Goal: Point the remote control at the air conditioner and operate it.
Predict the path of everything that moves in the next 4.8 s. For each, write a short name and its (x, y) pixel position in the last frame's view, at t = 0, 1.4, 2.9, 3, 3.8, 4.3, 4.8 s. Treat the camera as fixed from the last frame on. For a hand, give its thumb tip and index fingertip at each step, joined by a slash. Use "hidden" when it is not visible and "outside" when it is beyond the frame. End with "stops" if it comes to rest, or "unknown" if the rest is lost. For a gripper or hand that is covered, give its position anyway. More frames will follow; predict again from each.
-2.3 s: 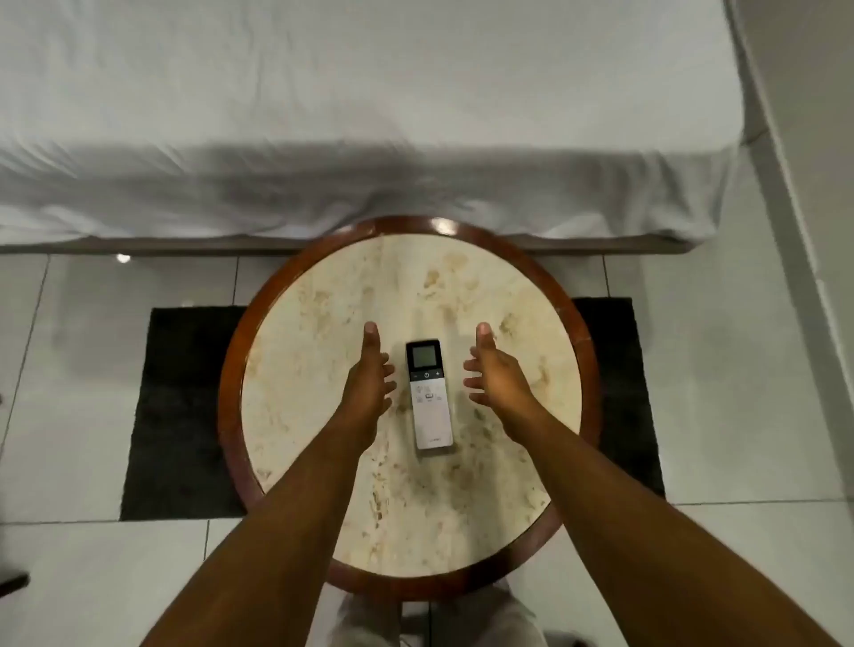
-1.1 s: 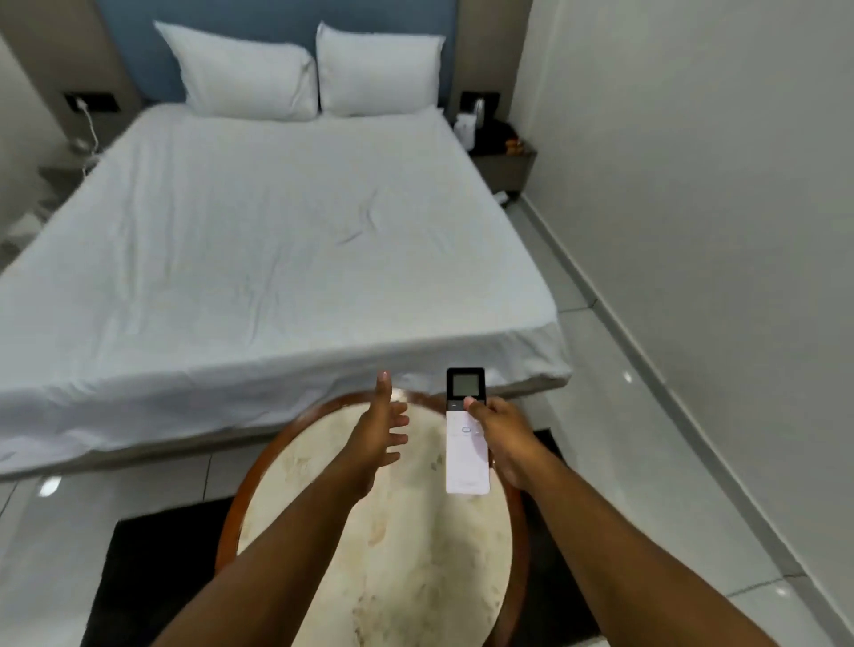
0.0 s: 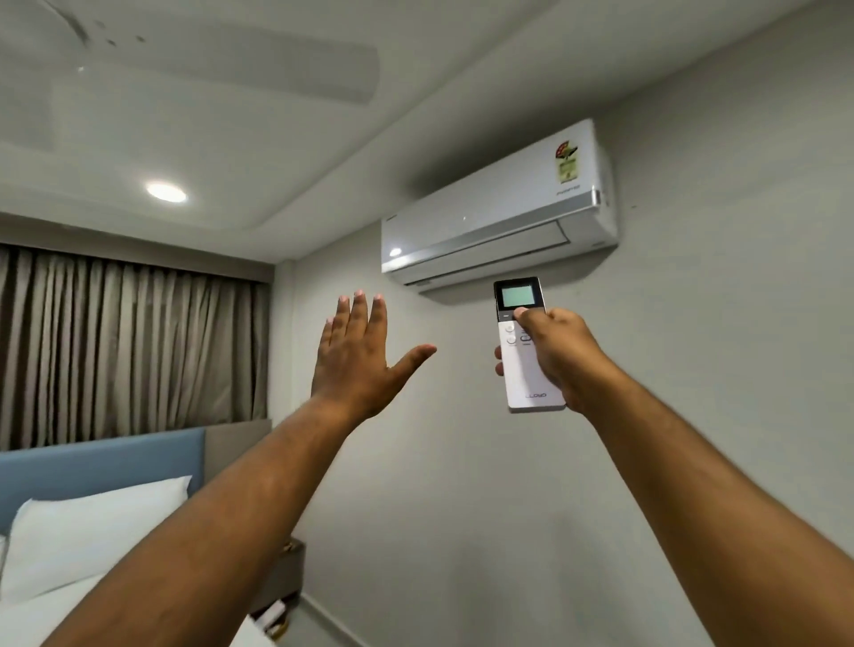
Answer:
white and black remote control: (528, 344) (535, 323) (510, 317) (509, 318) (496, 322) (493, 320) (499, 316)
left hand: (429, 342)/(375, 289) (430, 328)/(375, 269) (407, 328)/(353, 270) (406, 328)/(352, 272) (394, 331)/(342, 274) (395, 330)/(341, 270) (401, 328)/(349, 266)
right hand: (520, 312)/(517, 329) (525, 308)/(520, 313) (509, 306)/(500, 306) (507, 306)/(498, 306) (495, 310)/(488, 310) (494, 308)/(487, 310) (500, 306)/(494, 306)

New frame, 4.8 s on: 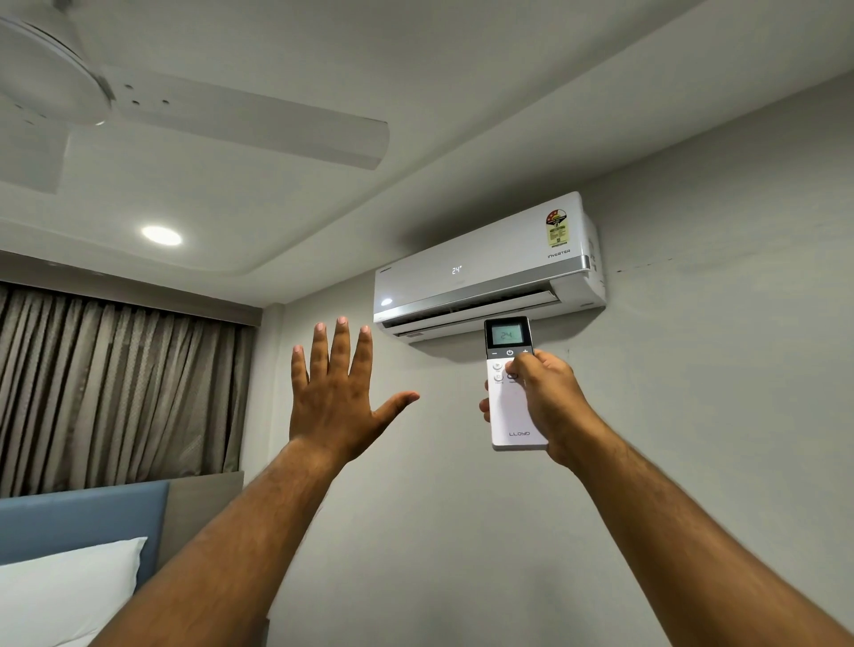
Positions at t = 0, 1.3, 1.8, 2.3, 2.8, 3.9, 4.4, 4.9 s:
white and black remote control: (514, 383) (495, 384) (498, 390) (501, 390) (500, 388) (499, 391) (495, 392) (429, 422)
left hand: (412, 391)/(359, 325) (389, 391)/(337, 325) (397, 399)/(347, 331) (401, 401)/(351, 333) (399, 399)/(348, 330) (400, 401)/(351, 331) (398, 401)/(348, 331) (368, 396)/(343, 385)
right hand: (512, 371)/(505, 371) (492, 370)/(485, 371) (495, 377)/(488, 378) (499, 374)/(491, 374) (498, 373)/(490, 374) (497, 374)/(489, 374) (493, 377)/(488, 379) (440, 397)/(428, 408)

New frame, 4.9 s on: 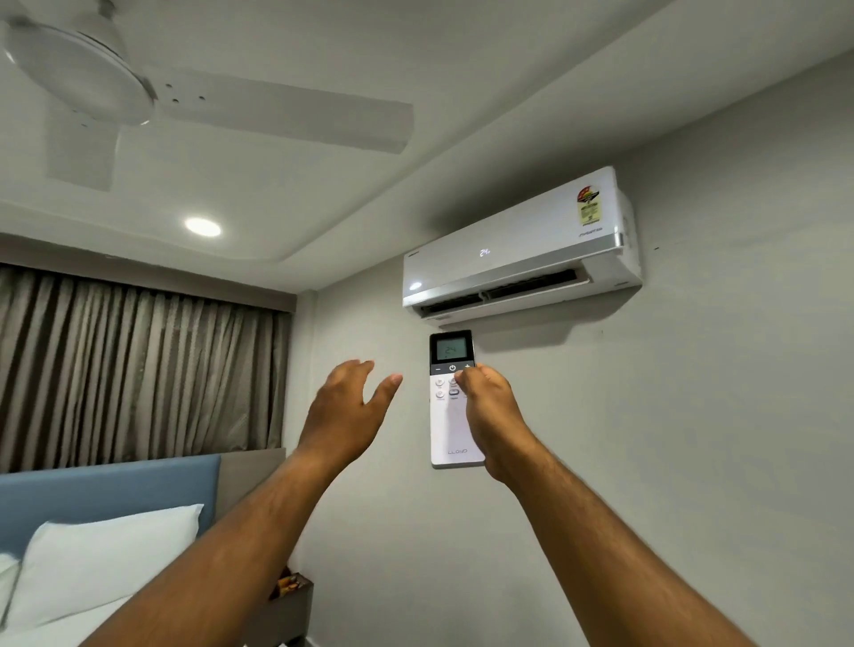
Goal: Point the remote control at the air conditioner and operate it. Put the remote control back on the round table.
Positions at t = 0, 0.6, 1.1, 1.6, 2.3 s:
white and black remote control: (455, 399) (197, 552) outside hidden hidden
left hand: (396, 375)/(373, 364) (168, 534)/(183, 536) outside unknown
right hand: (465, 376)/(453, 386) (229, 529)/(200, 536) outside outside unknown

